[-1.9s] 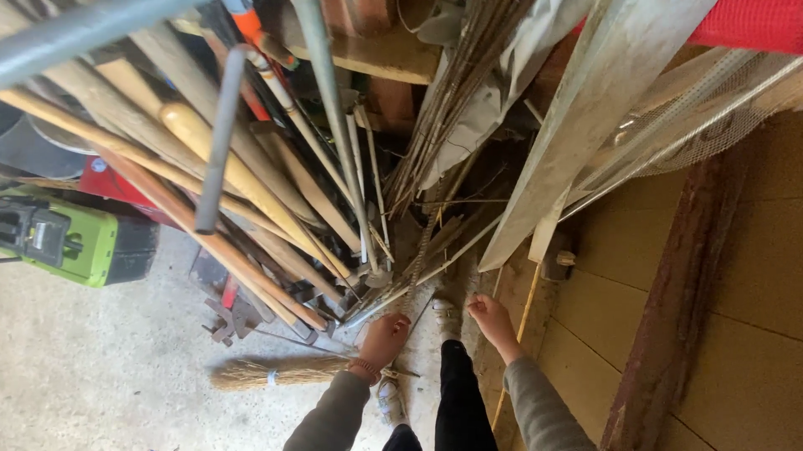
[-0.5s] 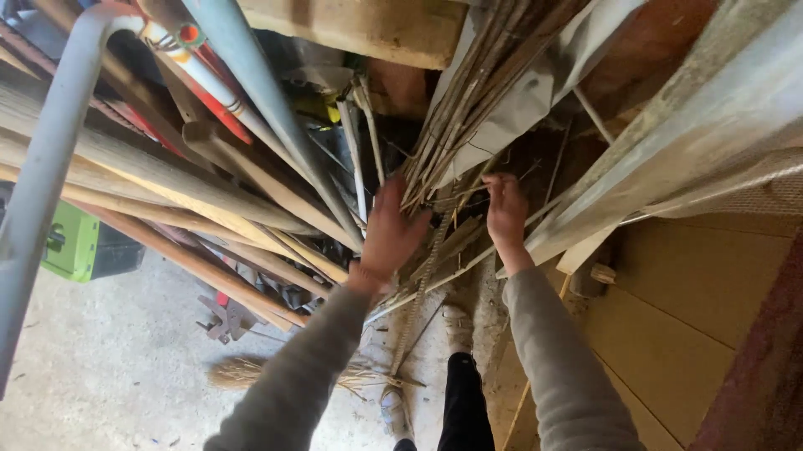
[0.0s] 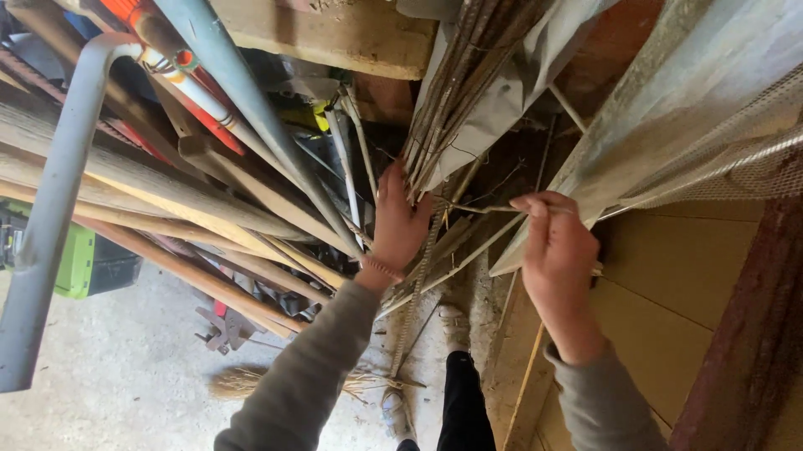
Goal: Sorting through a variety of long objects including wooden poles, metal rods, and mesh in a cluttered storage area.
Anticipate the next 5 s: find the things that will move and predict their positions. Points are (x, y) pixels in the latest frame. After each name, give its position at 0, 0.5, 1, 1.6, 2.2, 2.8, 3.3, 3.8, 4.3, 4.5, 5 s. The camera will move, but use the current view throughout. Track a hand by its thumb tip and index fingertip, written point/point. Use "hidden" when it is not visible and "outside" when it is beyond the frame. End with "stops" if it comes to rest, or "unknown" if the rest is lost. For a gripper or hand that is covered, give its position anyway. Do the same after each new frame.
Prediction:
thin crooked wire rod: (499, 208) (526, 217) (496, 164) hidden hidden hidden hidden hidden hidden hidden hidden
ribbed rebar bending tool with notched head: (422, 269) (422, 269) (422, 269) (422, 269) (422, 269) (426, 251) (427, 251) (452, 252) (456, 298) (443, 340) outside
left hand: (426, 193)/(401, 156) (421, 245)/(407, 224) (412, 268)/(399, 244) (410, 274)/(401, 251) (417, 270)/(410, 254) (411, 266)/(406, 250) (412, 269)/(405, 254) (425, 278)/(419, 259) (427, 322)/(421, 299) (414, 341)/(410, 318) outside/(392, 431)
right hand: (536, 202)/(518, 206) (566, 211)/(552, 209) (511, 145)/(509, 147) (492, 167)/(500, 154) (453, 219)/(462, 209) (447, 189)/(457, 178) (445, 190)/(453, 182) (462, 212)/(464, 216) (453, 261)/(455, 274) (440, 288)/(442, 307) (399, 414)/(402, 427)

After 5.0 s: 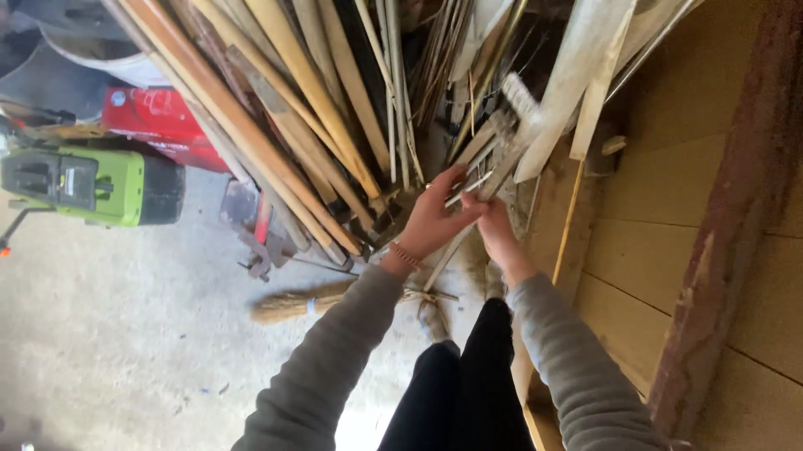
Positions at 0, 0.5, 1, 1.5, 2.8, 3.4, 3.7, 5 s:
ribbed rebar bending tool with notched head: (483, 198) (479, 229) (444, 269) (355, 289) (585, 142) outside outside outside
left hand: (487, 204)/(466, 165) (528, 246)/(510, 250) (446, 262)/(441, 262) (217, 307)/(235, 346) (354, 263)/(364, 259) (383, 232)/(386, 216) (422, 197)/(424, 183) (496, 113)/(496, 108)
right hand: (463, 189)/(464, 211) (438, 262)/(450, 230) (497, 273)/(485, 287) (481, 234)/(473, 241) (520, 157)/(521, 184) (778, 36)/(783, 86) outside outside

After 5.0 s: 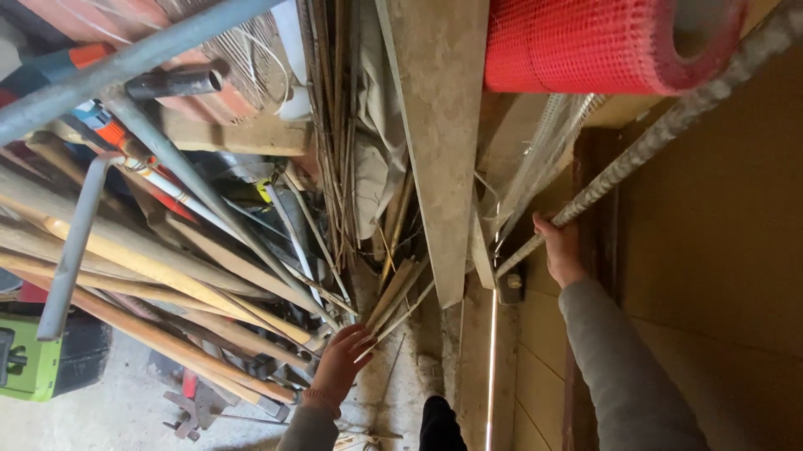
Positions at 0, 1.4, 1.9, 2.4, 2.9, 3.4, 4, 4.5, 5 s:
ribbed rebar bending tool with notched head: (580, 203) (524, 173) (529, 196) stops
weathered gray pole with dark patches: hidden hidden hidden (401, 293) (401, 293) (401, 293) (401, 293) (401, 293) (412, 277)
left hand: (363, 338)/(368, 325) (374, 329)/(378, 322) (368, 343)/(373, 338) (326, 409)/(333, 400) (295, 429)/(305, 419) (342, 327)/(341, 315) (350, 310)/(349, 299) (361, 317)/(362, 307) (379, 312)/(380, 304)
right hand: (534, 215)/(544, 227) (504, 192)/(511, 173) (502, 236)/(499, 237) (444, 343)/(444, 344) (416, 392)/(413, 389) (413, 314)/(417, 307) (416, 259)/(421, 247) (413, 278)/(416, 270) (397, 287)/(417, 281)

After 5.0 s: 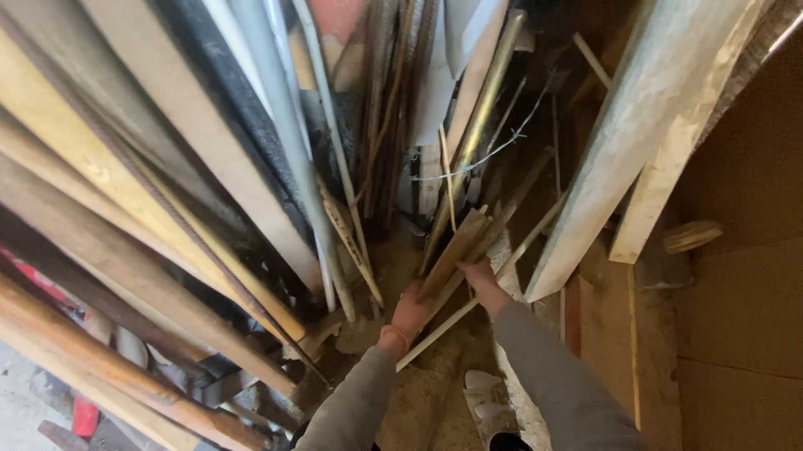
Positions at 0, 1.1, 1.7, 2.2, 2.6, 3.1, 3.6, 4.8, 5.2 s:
flat wooden slat with splintered end: (452, 257) (436, 244) (449, 251) (436, 249) (582, 173) outside outside hidden hidden
weathered gray pole with dark patches: (483, 244) (470, 205) (489, 209) (479, 134) (547, 143) outside outside outside outside
left hand: (425, 302)/(424, 293) (426, 309)/(414, 287) (421, 320)/(417, 290) (434, 287)/(424, 242) (571, 254)/(550, 173) outside (778, 144)/(753, 95) (734, 158)/(751, 65) (618, 146)/(664, 81)
right hand: (457, 262)/(483, 260) (426, 274)/(449, 266) (422, 290)/(449, 276) (434, 279)/(448, 233) (541, 250)/(550, 191) (782, 221)/outside (779, 141)/outside outside outside

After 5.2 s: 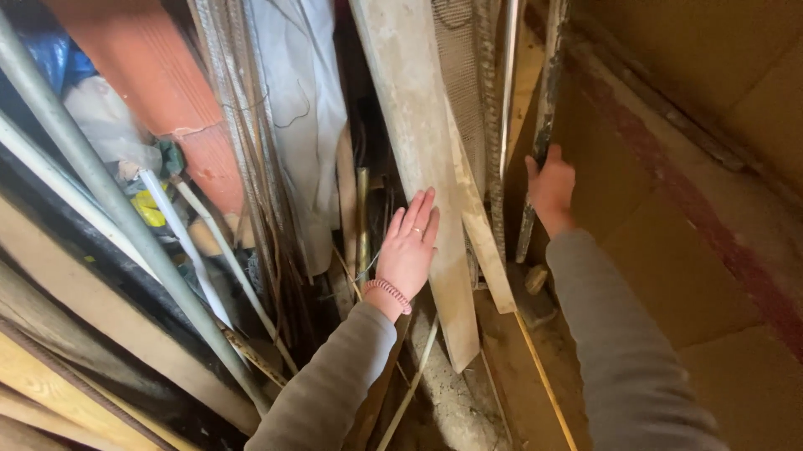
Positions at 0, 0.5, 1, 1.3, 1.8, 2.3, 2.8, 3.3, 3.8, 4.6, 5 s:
weathered gray pole with dark patches: (542, 138) (526, 121) hidden hidden hidden hidden hidden hidden hidden hidden hidden
short brown wooden slat: (371, 372) (371, 372) (371, 372) (371, 372) (371, 372) (365, 358) (372, 351) (569, 297) (536, 200) hidden hidden
thin yellowish twig: (349, 276) (349, 276) (349, 276) (349, 276) (349, 276) (349, 276) (349, 276) (349, 276) (349, 276) (349, 276) (362, 324)
left hand: (432, 252)/(435, 213) (433, 256)/(435, 216) (418, 258)/(429, 229) (345, 308)/(346, 289) (348, 393)/(349, 388) (354, 414)/(354, 412) (396, 394)/(389, 385) (453, 386)/(440, 350) (405, 381)/(404, 367) (373, 403)/(374, 397) (366, 410)/(368, 403)
right hand: (529, 158)/(553, 149) (516, 154)/(535, 143) (511, 208)/(523, 192) (451, 322)/(453, 318) (404, 360)/(408, 358) (389, 347)/(398, 338) (404, 343)/(406, 328) (549, 297)/(558, 299) (542, 206)/(546, 211) (407, 367)/(407, 356) (374, 347)/(382, 330)

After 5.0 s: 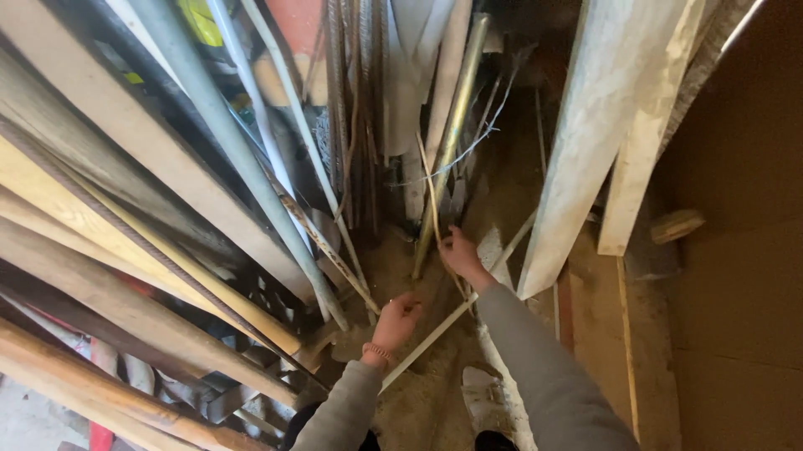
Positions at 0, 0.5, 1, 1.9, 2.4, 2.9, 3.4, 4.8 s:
thin yellowish twig: (434, 219) (443, 222) (468, 209) (219, 434) outside outside outside hidden
long thin off-white rod: (454, 316) (454, 316) (454, 316) (454, 316) (454, 316) (454, 316) (454, 316) (454, 285)
left hand: (420, 307)/(422, 301) (420, 308)/(420, 300) (415, 294)/(395, 276) outside outside outside outside (396, 377)/(388, 365)
right hand: (438, 245)/(450, 229) (439, 246)/(434, 251) (439, 226)/(437, 226) (419, 337)/(414, 324) (360, 345)/(359, 339) (404, 311)/(399, 307) (409, 324)/(418, 317) (441, 287)/(443, 290)

